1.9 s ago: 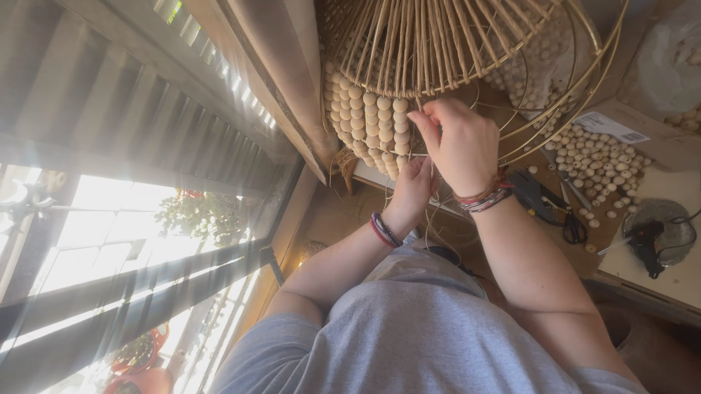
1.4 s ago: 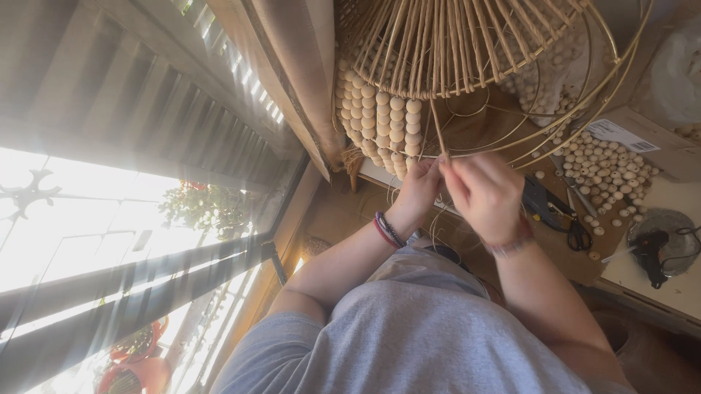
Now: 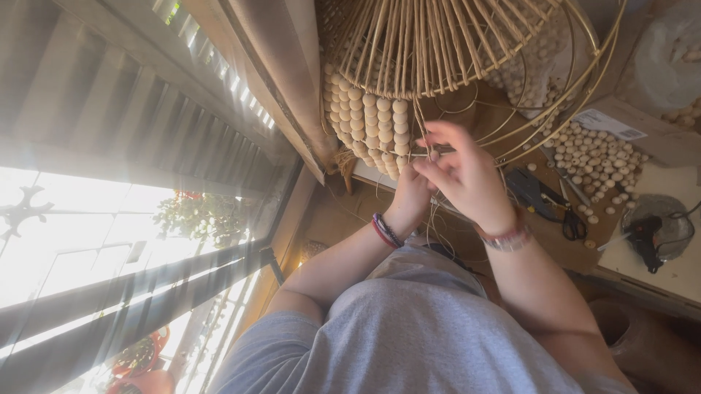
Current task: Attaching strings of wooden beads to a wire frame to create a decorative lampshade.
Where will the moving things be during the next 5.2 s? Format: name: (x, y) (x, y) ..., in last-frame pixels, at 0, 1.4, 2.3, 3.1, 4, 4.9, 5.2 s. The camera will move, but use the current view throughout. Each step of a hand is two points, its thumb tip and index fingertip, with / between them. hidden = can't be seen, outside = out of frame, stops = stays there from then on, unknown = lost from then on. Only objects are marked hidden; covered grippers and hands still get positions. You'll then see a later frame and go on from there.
length of jute twine: (429, 159) (428, 160) (431, 164) (431, 171) (433, 173) (453, 169) (431, 171)
left hand: (436, 151)/(443, 174) (437, 150)/(446, 173) (438, 149)/(450, 167) (434, 152)/(453, 161) (435, 152)/(455, 158) (431, 156)/(437, 187) (429, 155)/(446, 167)
right hand: (424, 168)/(432, 131) (440, 156)/(441, 129) (435, 173)/(437, 171) (454, 228)/(462, 245) (451, 208)/(460, 224) (488, 198)/(480, 207) (446, 206)/(453, 214)

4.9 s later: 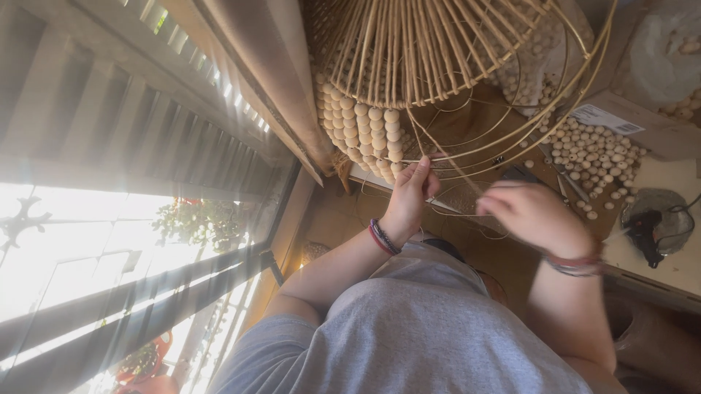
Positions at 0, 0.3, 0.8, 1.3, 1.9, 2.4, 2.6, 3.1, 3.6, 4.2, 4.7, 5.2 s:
wire lampshade frame with wooden beads: (438, 81) (439, 83) (440, 85) (452, 59) (508, 43) (500, 57) (481, 65) (471, 71) (472, 69) (467, 72) (469, 61) (467, 61)
length of jute twine: (449, 173) (428, 174) (426, 166) (422, 164) (488, 150) (492, 160) (489, 173) (481, 183) (461, 180) (455, 178) (449, 175) (469, 183)
left hand: (427, 160)/(433, 191) (425, 159)/(443, 170) (423, 160)/(444, 157) (420, 160)/(439, 167) (496, 146)/(509, 151) (500, 155)/(502, 185) (520, 179)/(530, 169) (488, 184)/(502, 199) (455, 181)/(461, 186) (454, 182)/(457, 180) (443, 172)/(441, 199) (455, 206)/(462, 169)
right hand: (484, 202)/(477, 211) (443, 209)/(450, 217) (482, 113)/(475, 122) (586, 54)/(562, 83) (639, 62)/(611, 80) (632, 40)/(606, 66) (636, 41)/(618, 69) (633, 36)/(611, 62) (635, 33)/(613, 61) (521, 121)/(519, 114) (498, 113)/(512, 139) (502, 115)/(517, 143)

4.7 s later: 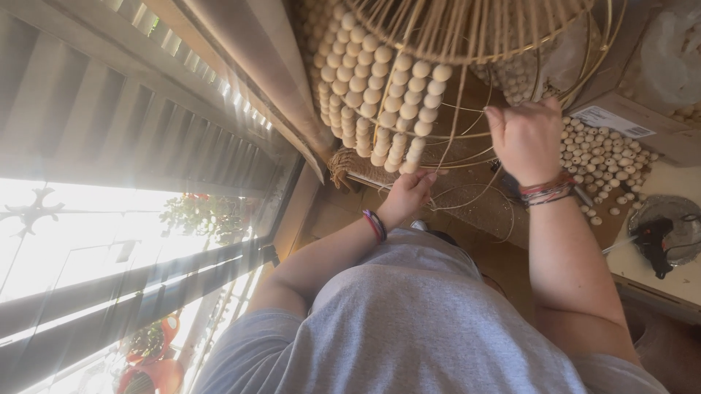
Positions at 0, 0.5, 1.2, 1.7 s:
length of jute twine: (437, 172) (449, 178) (440, 165) (478, 170)
left hand: (433, 170)/(430, 196) (436, 202)/(446, 165) (479, 84)/(489, 68) (492, 142)/(489, 136)

